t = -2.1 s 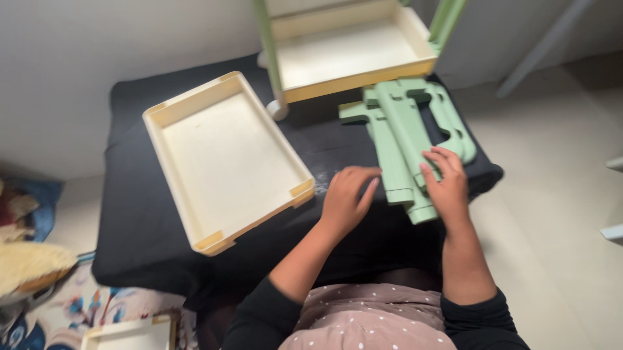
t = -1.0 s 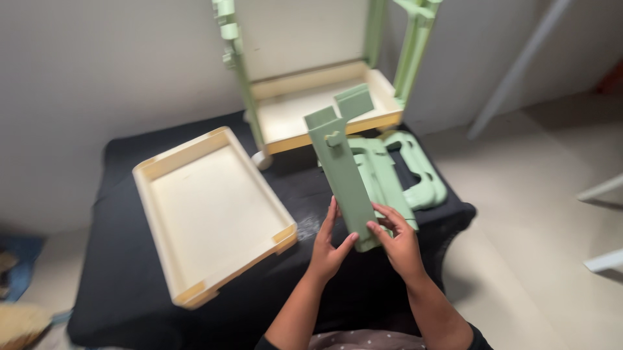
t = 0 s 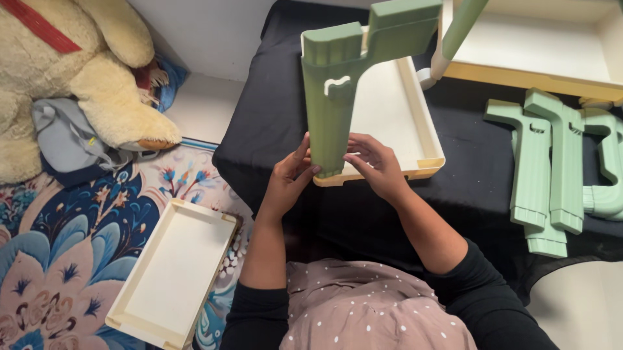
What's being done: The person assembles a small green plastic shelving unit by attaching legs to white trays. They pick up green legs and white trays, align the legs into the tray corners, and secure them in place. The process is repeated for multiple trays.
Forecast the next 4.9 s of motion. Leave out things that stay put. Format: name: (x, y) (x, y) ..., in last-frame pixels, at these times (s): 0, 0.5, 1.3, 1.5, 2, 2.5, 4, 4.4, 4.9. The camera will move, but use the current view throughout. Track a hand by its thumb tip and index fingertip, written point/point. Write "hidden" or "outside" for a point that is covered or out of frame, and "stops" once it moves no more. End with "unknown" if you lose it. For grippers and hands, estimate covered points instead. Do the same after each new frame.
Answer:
white tray with yellow rim: (380, 117) (377, 110) (369, 106) (366, 111) (370, 105) (371, 106) (383, 87) (381, 83) (381, 80)
green L-shaped plastic leg: (329, 107) (345, 103) (314, 38) (317, 16) outside outside outside outside outside
left hand: (320, 170)/(309, 133) (329, 181)/(313, 139) (343, 191)/(305, 139) (338, 183)/(272, 120) (338, 171)/(271, 89) (343, 163)/(275, 82) (321, 70)/(305, 21) (346, 36)/(328, 21) (344, 54)/(325, 39)
right hand: (345, 159)/(343, 135) (345, 162)/(342, 139) (342, 122)/(329, 99) (345, 92)/(330, 74) (342, 69)/(327, 52) (341, 66)/(329, 48) (344, 149)/(349, 67) (335, 145)/(362, 100) (336, 145)/(367, 105)

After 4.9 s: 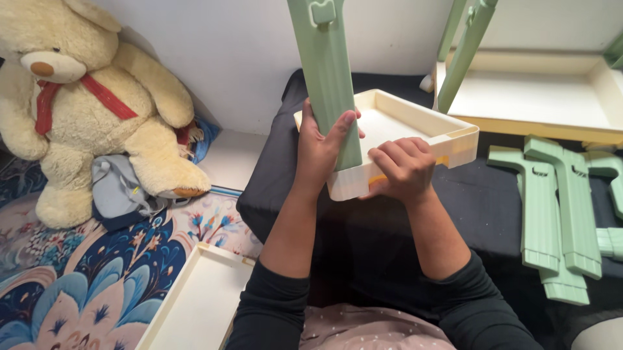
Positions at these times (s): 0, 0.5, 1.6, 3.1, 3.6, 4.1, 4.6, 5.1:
white tray with yellow rim: (385, 134) (368, 147) (370, 150) (373, 148) (373, 148) (352, 148) (337, 150) (335, 139)
green L-shaped plastic leg: (328, 73) (318, 134) (323, 165) (274, 154) stops
green L-shaped plastic leg: (575, 206) (575, 206) (575, 206) (587, 202) (546, 148) (438, 128) (398, 142) (402, 144)
left hand: (351, 115)/(336, 103) (335, 165)/(326, 149) (344, 176)/(337, 164) (573, 249)/(571, 218) (483, 216)/(495, 179) (364, 212)/(372, 196) (348, 208)/(352, 194) (376, 185)/(380, 170)
right hand: (348, 189)/(375, 153) (337, 211)/(348, 185) (347, 226)/(348, 198) (595, 243)/(590, 228) (518, 212)/(523, 184) (424, 188)/(431, 161) (397, 195)/(403, 168) (397, 198)/(404, 171)

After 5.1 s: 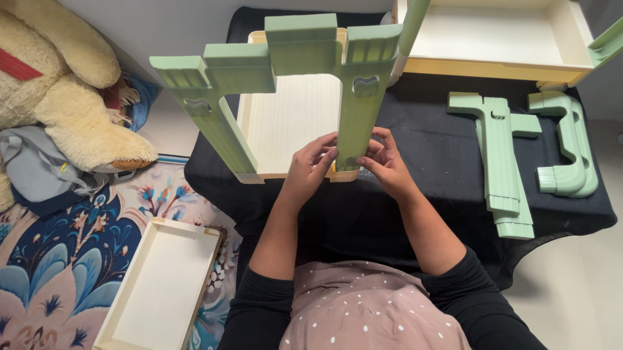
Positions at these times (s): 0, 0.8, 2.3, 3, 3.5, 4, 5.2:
white tray with yellow rim: (295, 112) (295, 112) (295, 112) (295, 112) (295, 112) (295, 112) (291, 97)
green L-shaped plastic leg: (212, 122) (212, 122) (212, 122) (212, 122) (212, 122) (212, 122) (221, 101)
green L-shaped plastic leg: (360, 102) (363, 110) (354, 88) (346, 92) (347, 91) (343, 92) (348, 88)
left hand: (336, 149)/(339, 132) (336, 153)/(341, 137) (341, 89)/(342, 86) (336, 95)/(336, 91) (338, 96)/(337, 90) (323, 92)/(329, 88) (353, 145)/(334, 129)
right hand: (360, 160)/(365, 131) (359, 162)/(364, 133) (363, 102)/(356, 95) (357, 105)/(344, 90) (361, 106)/(347, 94) (363, 106)/(342, 92) (358, 124)/(355, 110)

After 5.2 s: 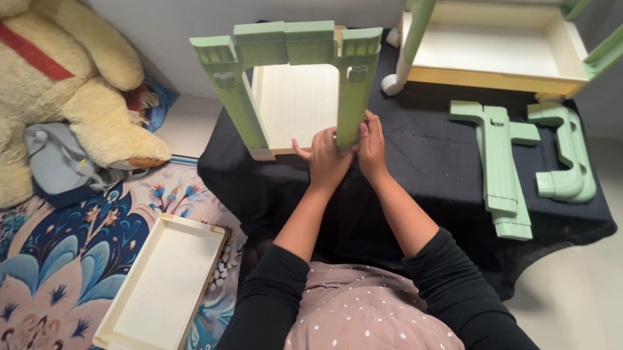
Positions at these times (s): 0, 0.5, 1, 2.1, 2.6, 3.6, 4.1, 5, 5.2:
white tray with yellow rim: (300, 97) (315, 102) (322, 130) (342, 138) (350, 139) (337, 118) (315, 122) stops
green L-shaped plastic leg: (234, 97) (190, 86) (203, 80) (265, 28) (322, 22) (346, 26) outside stops
green L-shaped plastic leg: (354, 89) (277, 97) (245, 131) (209, 77) (246, 44) (266, 34) (274, 11) stops
green L-shaped plastic leg: (498, 158) (498, 158) (498, 158) (498, 158) (498, 158) (498, 158) (498, 158) (513, 151) (515, 149)
left hand: (358, 148)/(339, 131) (321, 150)/(299, 135) (278, 190)/(259, 157) (229, 126)/(225, 112) (328, 153)/(288, 134) (273, 117)/(283, 105) (386, 160)/(396, 145) (485, 207)/(492, 166) (440, 180)/(446, 159)
right hand: (363, 125)/(361, 113) (379, 132)/(389, 116) (395, 122)/(426, 115) (439, 171)/(439, 162) (389, 197)/(402, 183) (357, 180)/(350, 188) (518, 203)/(520, 194) (496, 193)/(501, 175) (492, 192)/(497, 172)

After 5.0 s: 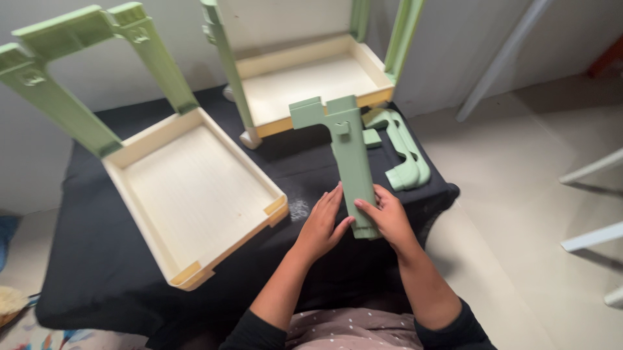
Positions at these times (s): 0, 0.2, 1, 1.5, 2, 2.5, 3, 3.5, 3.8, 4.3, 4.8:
green L-shaped plastic leg: (352, 165) (352, 164) (235, 163) (227, 171) (234, 174) (216, 188) (217, 191) (228, 194) (220, 191) (212, 197) (212, 197)
green L-shaped plastic leg: (372, 139) (372, 139) (372, 139) (372, 139) (372, 139) (372, 139) (372, 139) (372, 139) (372, 139) (372, 139) (359, 179)
left hand: (352, 219)/(341, 184) (309, 211)/(305, 193) (209, 234)/(205, 221) (233, 223)/(224, 200) (236, 226)/(227, 201) (215, 215)/(211, 194) (212, 194)/(216, 181) (229, 200)/(228, 188) (220, 196)/(220, 181) (318, 232)/(310, 210) (362, 202)/(347, 180)
right hand: (357, 202)/(357, 185) (351, 204)/(351, 185) (251, 212)/(240, 184) (248, 216)/(237, 193) (251, 217)/(241, 190) (241, 210)/(235, 181) (240, 184)/(232, 178) (250, 190)/(243, 182) (243, 184)/(239, 183) (326, 202)/(334, 173) (363, 204)/(370, 180)

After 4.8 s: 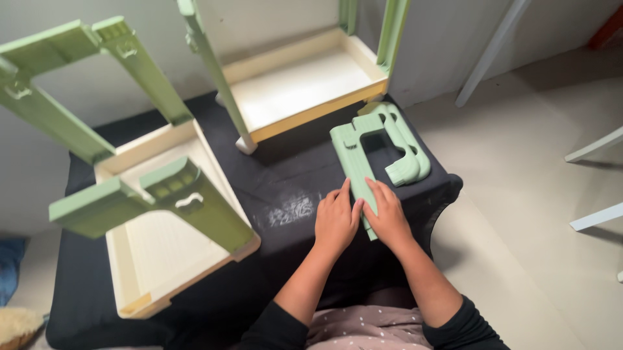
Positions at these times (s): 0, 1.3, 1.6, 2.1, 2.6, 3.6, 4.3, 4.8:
white tray with yellow rim: (170, 228) (170, 228) (170, 228) (170, 228) (187, 209) (177, 221) stops
green L-shaped plastic leg: (146, 73) (146, 73) (146, 73) (146, 73) (153, 124) (127, 150) stops
green L-shaped plastic leg: (49, 117) (49, 117) (49, 117) (49, 117) (70, 165) (46, 189) stops
green L-shaped plastic leg: (204, 214) (204, 214) (204, 214) (204, 214) (245, 182) (240, 189) stops
green L-shaped plastic leg: (357, 177) (99, 282) (71, 272) (85, 258) (161, 222) (154, 245) (152, 256) (153, 262)
left hand: (361, 201)/(345, 179) (131, 302)/(80, 294) (113, 301)/(54, 291) (128, 301)/(102, 282) (186, 286)/(171, 272) (143, 258)/(147, 255) (147, 267)/(149, 261) (151, 270)/(153, 263)
right hand: (363, 202)/(368, 178) (157, 287)/(127, 270) (135, 284)/(102, 266) (141, 282)/(109, 260) (199, 250)/(183, 215) (193, 262)/(179, 248) (176, 256)/(164, 251) (175, 262)/(165, 256)

